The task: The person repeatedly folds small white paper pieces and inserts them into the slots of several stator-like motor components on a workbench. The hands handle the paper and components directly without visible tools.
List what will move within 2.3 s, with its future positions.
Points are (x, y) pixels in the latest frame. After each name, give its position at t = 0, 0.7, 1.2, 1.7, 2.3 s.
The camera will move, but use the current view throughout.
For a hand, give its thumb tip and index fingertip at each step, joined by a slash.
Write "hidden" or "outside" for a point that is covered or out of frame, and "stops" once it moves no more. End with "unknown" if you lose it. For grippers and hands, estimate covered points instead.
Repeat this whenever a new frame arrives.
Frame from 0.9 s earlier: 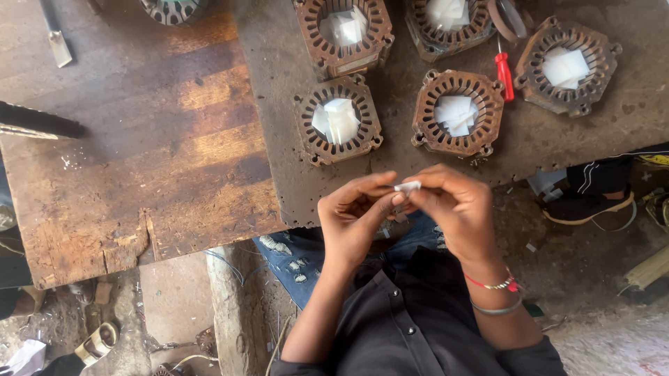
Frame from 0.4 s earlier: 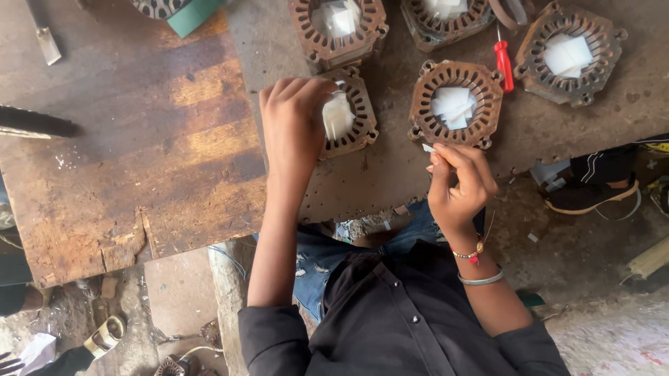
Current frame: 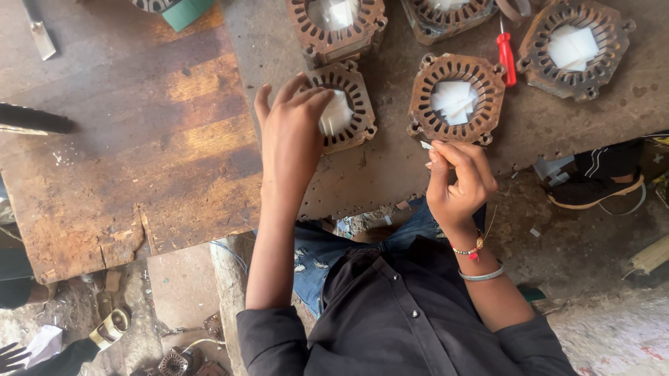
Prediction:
small white paper piece: (426, 145) hidden hidden (520, 236) (466, 159)
left hand: (304, 109)/(329, 87) (435, 110)/(437, 97) (435, 99)/(441, 74) (434, 108)/(439, 92) (454, 98)/(454, 78)
right hand: (436, 147)/(440, 140) (434, 240)/(436, 236) (417, 249)/(419, 249) (447, 209)/(450, 212) (471, 162)/(470, 163)

